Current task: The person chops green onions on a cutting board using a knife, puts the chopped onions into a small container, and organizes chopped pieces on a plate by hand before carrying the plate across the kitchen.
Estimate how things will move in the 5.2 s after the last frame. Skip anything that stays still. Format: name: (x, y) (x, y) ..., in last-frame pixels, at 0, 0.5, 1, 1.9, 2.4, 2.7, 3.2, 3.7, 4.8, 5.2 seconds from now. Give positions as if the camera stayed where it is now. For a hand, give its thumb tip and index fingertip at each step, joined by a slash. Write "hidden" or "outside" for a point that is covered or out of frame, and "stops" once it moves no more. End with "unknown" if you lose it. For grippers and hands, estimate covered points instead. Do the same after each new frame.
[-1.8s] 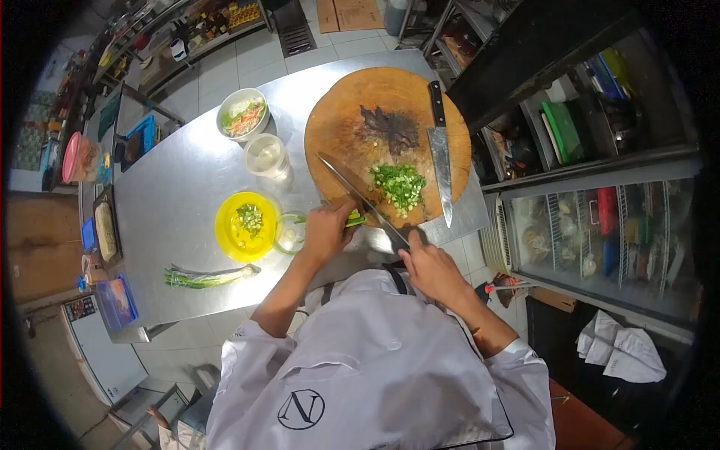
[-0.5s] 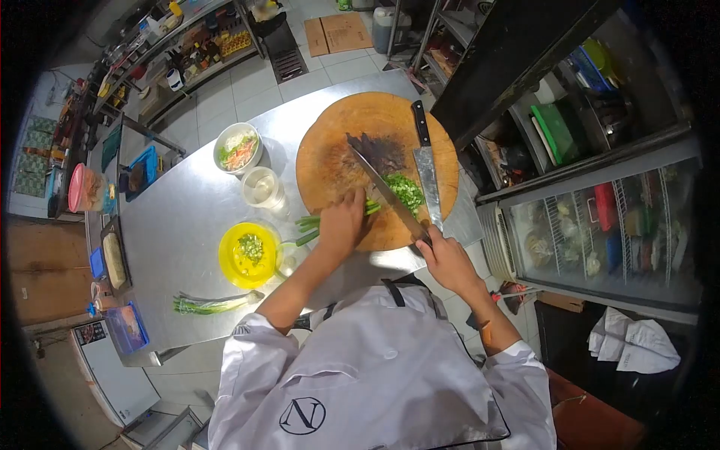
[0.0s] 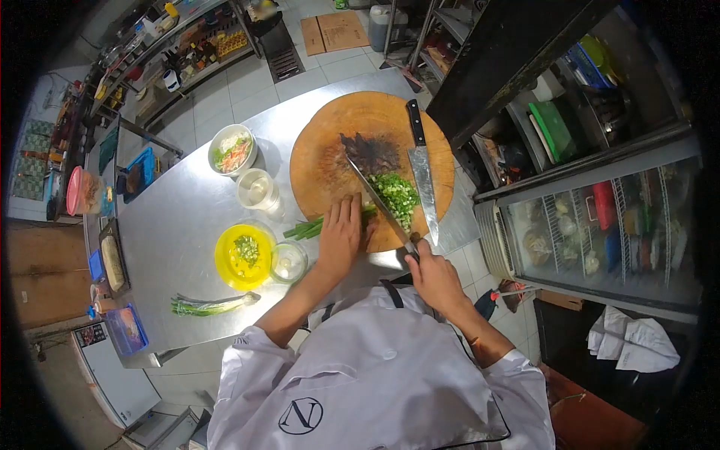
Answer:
chef's knife with black handle: (388, 215) (382, 214) (382, 214) (382, 220) (381, 218) (378, 217) (371, 216) (370, 220) (366, 225) (376, 219)
bunch of green onion leaves: (324, 225) (323, 229) (325, 232) (322, 228) (322, 229) (321, 229) (319, 230) (317, 234) stops
left hand: (375, 219)/(356, 196) (367, 222)/(368, 209) (369, 225)/(368, 214) (366, 216)/(367, 209) (365, 221)/(365, 213) (365, 223)/(364, 214) (363, 227)/(359, 218) (357, 221)/(358, 215) (353, 227)/(351, 218) (354, 228)/(353, 216)
right hand: (409, 256)/(420, 246) (402, 261)/(414, 253) (404, 259)/(416, 251) (404, 264)/(416, 259) (402, 260)/(416, 254) (399, 259)/(412, 250) (393, 260)/(405, 253) (392, 260)/(406, 253) (384, 265)/(398, 258) (395, 257)/(407, 248)

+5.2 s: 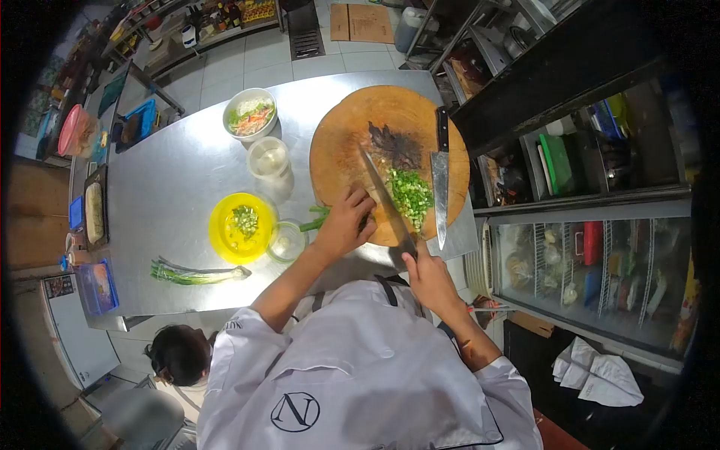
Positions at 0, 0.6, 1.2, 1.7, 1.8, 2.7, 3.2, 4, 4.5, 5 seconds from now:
chef's knife with black handle: (393, 213) (387, 216) (388, 216) (396, 221) (394, 222) (383, 220) (380, 218) (375, 215) (384, 216) (393, 221)
left hand: (370, 218)/(372, 206) (365, 221)/(369, 212) (367, 225)/(371, 216) (373, 224)/(377, 213) (373, 224)/(377, 212) (373, 223)/(379, 214) (370, 223)/(371, 217) (359, 234)/(365, 222) (359, 243)/(368, 225) (376, 224)/(380, 216)
right hand: (406, 254)/(417, 247) (403, 258)/(413, 247) (404, 259)/(415, 246) (415, 264)/(427, 258) (414, 268)/(426, 262) (402, 264)/(412, 257) (398, 266)/(410, 259) (389, 257)/(396, 247) (401, 258)/(415, 229) (415, 266)/(429, 262)

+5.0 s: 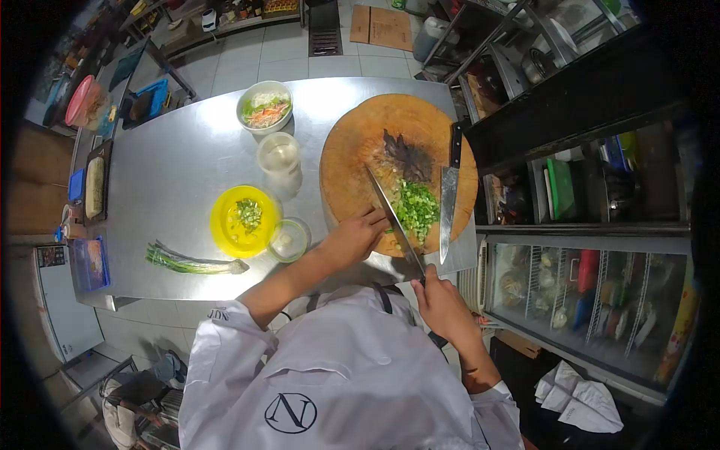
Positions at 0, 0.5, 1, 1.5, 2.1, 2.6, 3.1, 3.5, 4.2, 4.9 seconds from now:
chef's knife with black handle: (399, 232) (392, 228) (393, 227) (390, 220) (382, 218) (385, 225) (379, 218) (390, 216) (384, 220) (382, 221)
right hand: (416, 279)/(430, 276) (403, 271)/(415, 268) (405, 271)/(416, 265) (405, 262)/(417, 255) (399, 266)/(410, 262) (401, 269)/(411, 262) (392, 262)/(404, 257) (406, 257)/(418, 249) (402, 267)/(414, 259) (399, 265)/(410, 257)

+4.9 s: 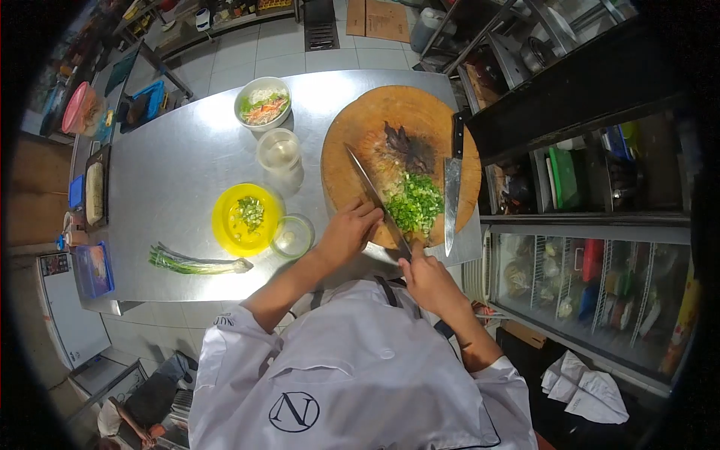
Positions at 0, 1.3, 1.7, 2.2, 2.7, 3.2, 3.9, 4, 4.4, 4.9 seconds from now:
chef's knife with black handle: (386, 215) (380, 221) (377, 216) (374, 219) (369, 213) (386, 209) (383, 211) (387, 214) (388, 224) (381, 217)
left hand: (378, 222)/(379, 217) (371, 225)/(372, 217) (365, 227)/(367, 219) (365, 223)/(364, 219) (362, 229)/(362, 223) (368, 229)/(372, 220) (373, 225)/(379, 215) (371, 225)/(377, 216) (369, 229)/(377, 217) (369, 231)/(376, 219)
right hand: (404, 259)/(415, 250) (394, 263)/(406, 256) (395, 258)/(407, 252) (392, 262)/(404, 259) (384, 257)/(397, 248) (404, 253)/(416, 243) (399, 260)/(410, 254) (404, 260)/(415, 254) (401, 267)/(413, 261) (398, 262)/(410, 255)

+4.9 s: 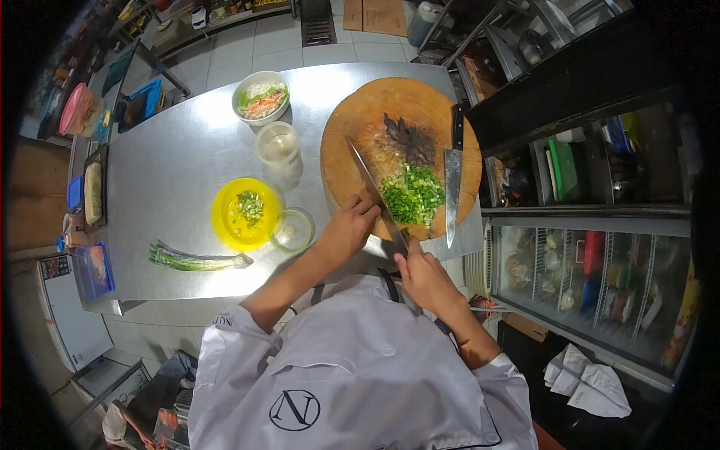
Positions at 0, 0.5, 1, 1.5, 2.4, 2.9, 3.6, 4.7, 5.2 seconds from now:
left hand: (370, 223)/(376, 210) (365, 222)/(372, 209) (367, 220)/(370, 211) (365, 224)/(367, 215) (364, 228)/(371, 215) (369, 221)/(374, 210) (366, 222)/(370, 214) (356, 231)/(368, 216) (362, 223)/(363, 218)

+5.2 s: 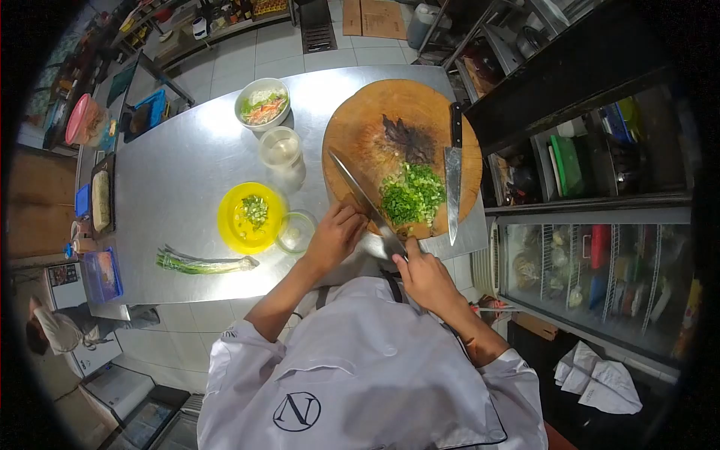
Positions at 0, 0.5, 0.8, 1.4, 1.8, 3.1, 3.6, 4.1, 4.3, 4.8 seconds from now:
chef's knife with black handle: (375, 214) (372, 208) (402, 199) (399, 213) (412, 206) (432, 212) (439, 165) (433, 124) (431, 126) (438, 127)
pile of chopped green onions: (412, 195) (412, 195) (412, 195) (416, 193) (421, 187) (425, 184) (411, 196) (399, 192) (396, 191) (414, 190)
left hand: (363, 223)/(364, 217) (366, 222)/(367, 216) (371, 215)/(368, 207) (386, 231)/(392, 202) (407, 230)/(405, 202) (438, 211)/(427, 191) (417, 220)/(413, 194) (448, 209)/(452, 178) (443, 203)/(447, 188) (413, 190)/(407, 173)
right hand: (398, 255)/(410, 247) (395, 246)/(406, 236) (417, 241)/(426, 236) (432, 255)/(439, 240) (445, 238)/(448, 220) (458, 233)/(459, 215) (456, 205)/(456, 205) (452, 153)/(457, 141) (450, 156)/(456, 142) (442, 205)/(446, 173)

